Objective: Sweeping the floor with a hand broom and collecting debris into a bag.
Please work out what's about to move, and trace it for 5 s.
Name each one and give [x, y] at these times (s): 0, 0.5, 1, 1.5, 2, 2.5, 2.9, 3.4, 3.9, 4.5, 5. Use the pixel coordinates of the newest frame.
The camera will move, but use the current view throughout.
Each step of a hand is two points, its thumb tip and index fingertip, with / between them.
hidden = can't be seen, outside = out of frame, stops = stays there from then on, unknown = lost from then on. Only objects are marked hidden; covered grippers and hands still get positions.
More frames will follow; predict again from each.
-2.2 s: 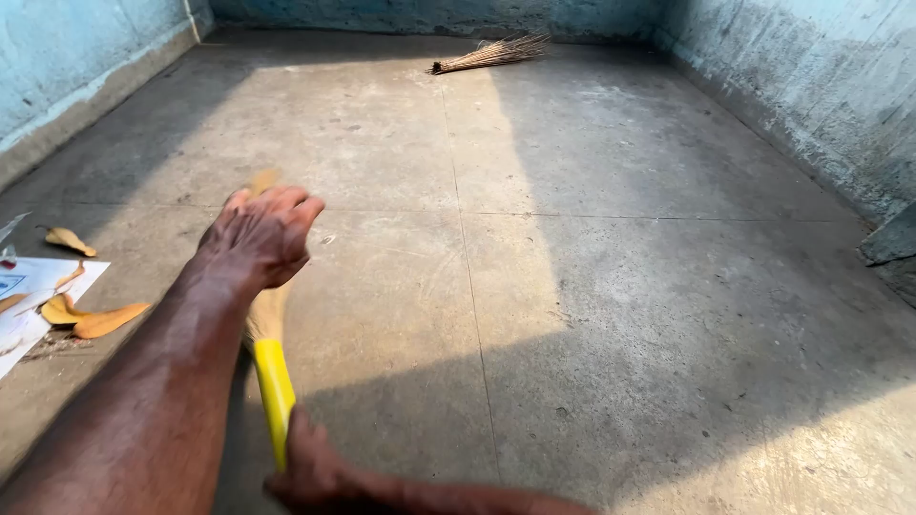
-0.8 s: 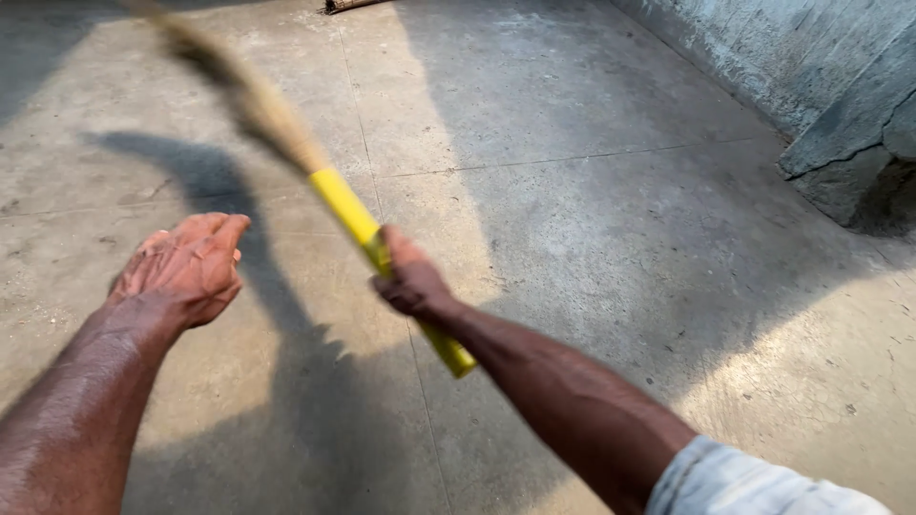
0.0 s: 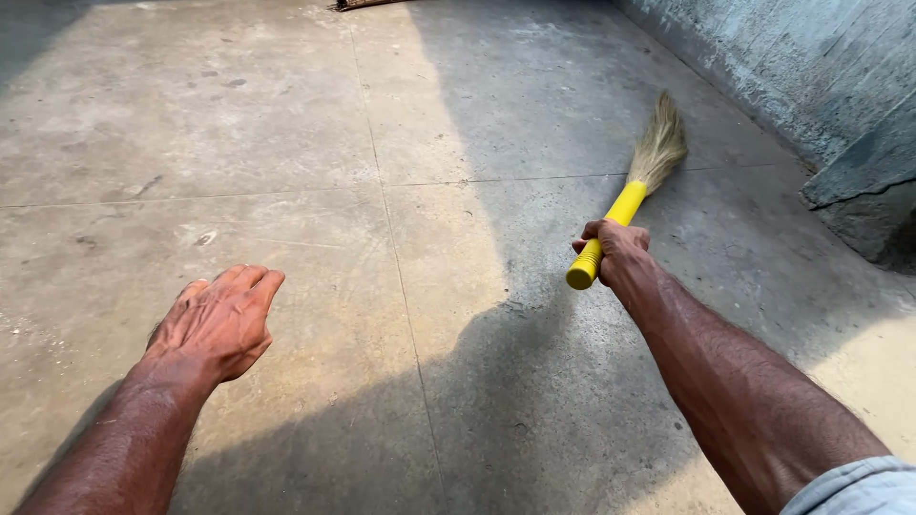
grass broom with yellow handle: [637, 186] [746, 212] [618, 147] [684, 181] [391, 195] [337, 158] [367, 216] [223, 257] [416, 216] [119, 333] [60, 351]
left hand: [257, 325]/[270, 280] [288, 316]/[305, 284] [316, 309]/[335, 276] [316, 317]/[329, 276] [313, 302]/[327, 260] [219, 268]/[245, 235] [208, 266]/[223, 234] [216, 264]/[228, 234] [190, 274]/[222, 237] [243, 277]/[262, 243] [242, 243]/[266, 215]
right hand: [587, 230]/[610, 237] [694, 243]/[721, 246] [652, 238]/[661, 209] [661, 251]/[685, 236] [424, 291]/[424, 254] [407, 278]/[400, 233] [397, 327]/[402, 283] [311, 358]/[296, 318] [450, 329]/[452, 308] [253, 461]/[238, 393] unknown

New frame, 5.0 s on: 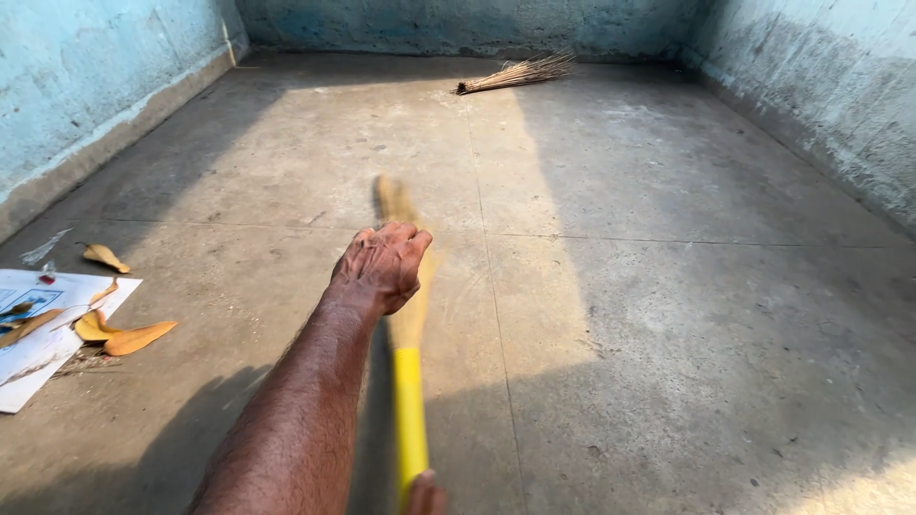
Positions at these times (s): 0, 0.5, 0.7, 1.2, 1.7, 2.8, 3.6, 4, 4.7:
grass broom with yellow handle: [275, 318] [239, 323] [302, 244] [462, 235] [327, 216] [461, 171] [402, 129] [475, 157] [290, 152]
left hand: [404, 261]/[421, 244] [350, 270]/[368, 246] [358, 268]/[368, 241] [400, 294]/[403, 260] [382, 252]/[388, 228] [325, 189]/[337, 162] [336, 207]/[338, 191] [340, 205]/[342, 190] [316, 161]/[325, 136]

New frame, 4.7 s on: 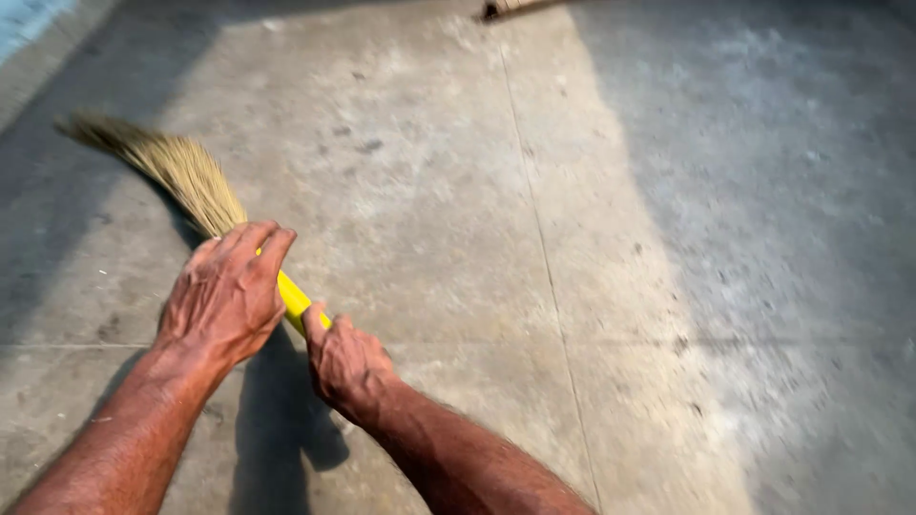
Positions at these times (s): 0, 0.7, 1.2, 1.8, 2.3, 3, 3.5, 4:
grass broom with yellow handle: [236, 232] [591, 93] [495, 82] [128, 225] [36, 412] outside [109, 347] [189, 368]
left hand: [274, 287]/[287, 233] [203, 266]/[208, 237] [195, 289]/[199, 258] [107, 298]/[109, 275] [14, 367]/outside outside outside [39, 344]/[29, 272]
right hand: [327, 339]/[326, 303] [553, 178]/[580, 160] [494, 153]/[510, 143] [256, 292]/[219, 257] [245, 406]/[152, 386] [198, 497]/[161, 420] [340, 420]/[290, 355] [314, 435]/[338, 408]

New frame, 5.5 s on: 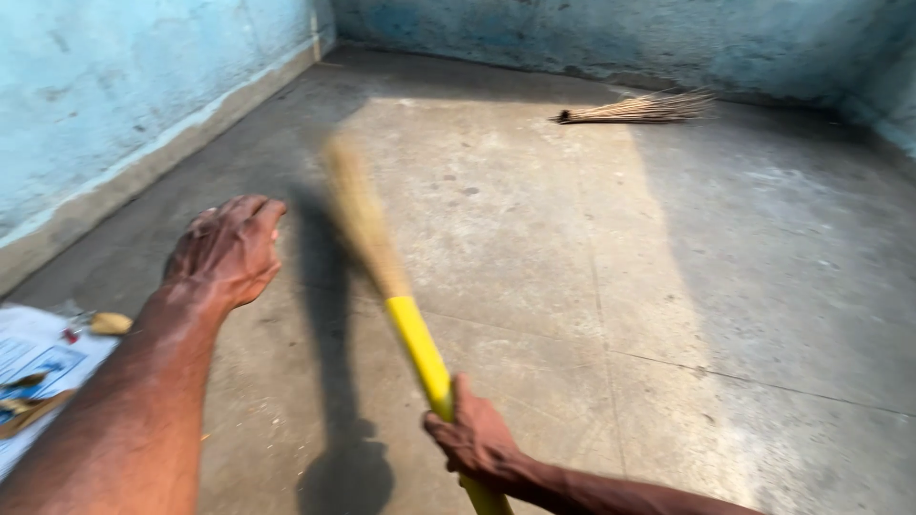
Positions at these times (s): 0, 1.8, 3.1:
grass broom with yellow handle: [401, 302] [192, 424] [227, 242]
orange-brown dry leaf: hidden [60, 491] outside
curved yellow leaf: hidden [58, 443] [9, 496]
left hand: [272, 248]/[276, 209] outside/[1, 256] [213, 260]/[232, 289]
right hand: [423, 417]/[445, 403] outside [186, 327]/[235, 312]

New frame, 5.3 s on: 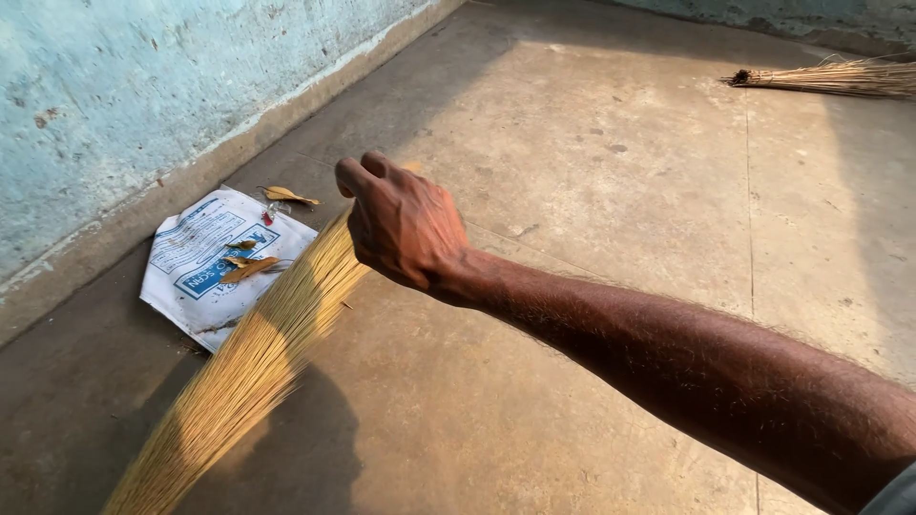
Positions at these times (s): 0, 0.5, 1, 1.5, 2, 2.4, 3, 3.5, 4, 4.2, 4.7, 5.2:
grass broom with yellow handle: hidden hidden hidden [470, 244] [618, 197] [653, 225] [625, 200] [463, 219] [500, 175] [601, 164] [608, 170] [610, 142]
right hand: [362, 205]/[357, 191] [368, 221]/[358, 200] [427, 227]/[444, 223] [446, 277]/[470, 269] [628, 268]/[638, 246] [659, 276]/[669, 288] [624, 243]/[636, 250] [514, 267]/[516, 258] [579, 234]/[570, 212] [645, 233]/[658, 215] [594, 237]/[615, 225] [587, 203]/[609, 195]

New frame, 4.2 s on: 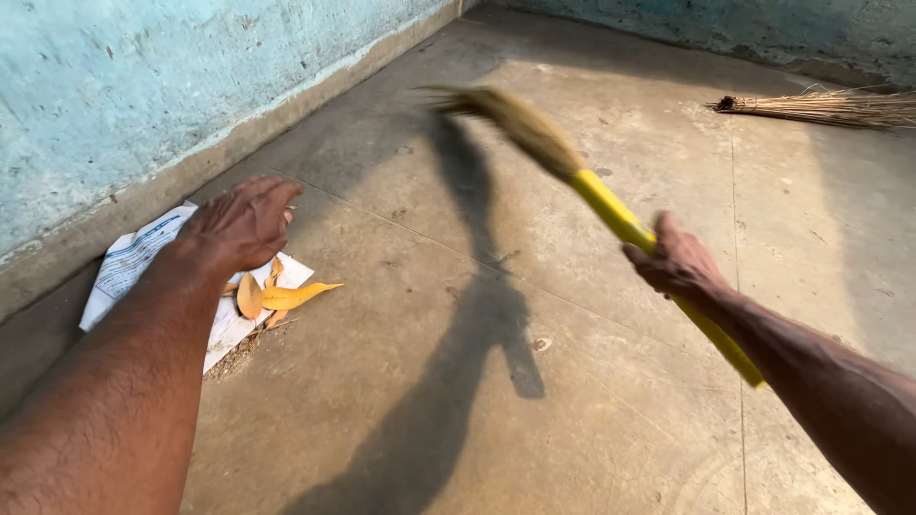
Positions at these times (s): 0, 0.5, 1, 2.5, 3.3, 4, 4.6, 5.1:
grass broom with yellow handle: [582, 180] [591, 186] [594, 158] [489, 231] [433, 256] [485, 273] [403, 294] [493, 309]
left hand: [280, 214]/[291, 188] [307, 245]/[317, 223] [338, 224]/[345, 205] [158, 169]/[177, 126] [215, 182]/[235, 147] [272, 191]/[287, 158] [291, 193]/[302, 171] [295, 196]/[293, 179]
right hand: [626, 252]/[639, 233] [576, 253]/[598, 241] [569, 219]/[592, 211] [559, 312]/[553, 277] [463, 359]/[478, 313] [502, 360]/[519, 358] [410, 372]/[430, 377] [475, 383]/[495, 392]

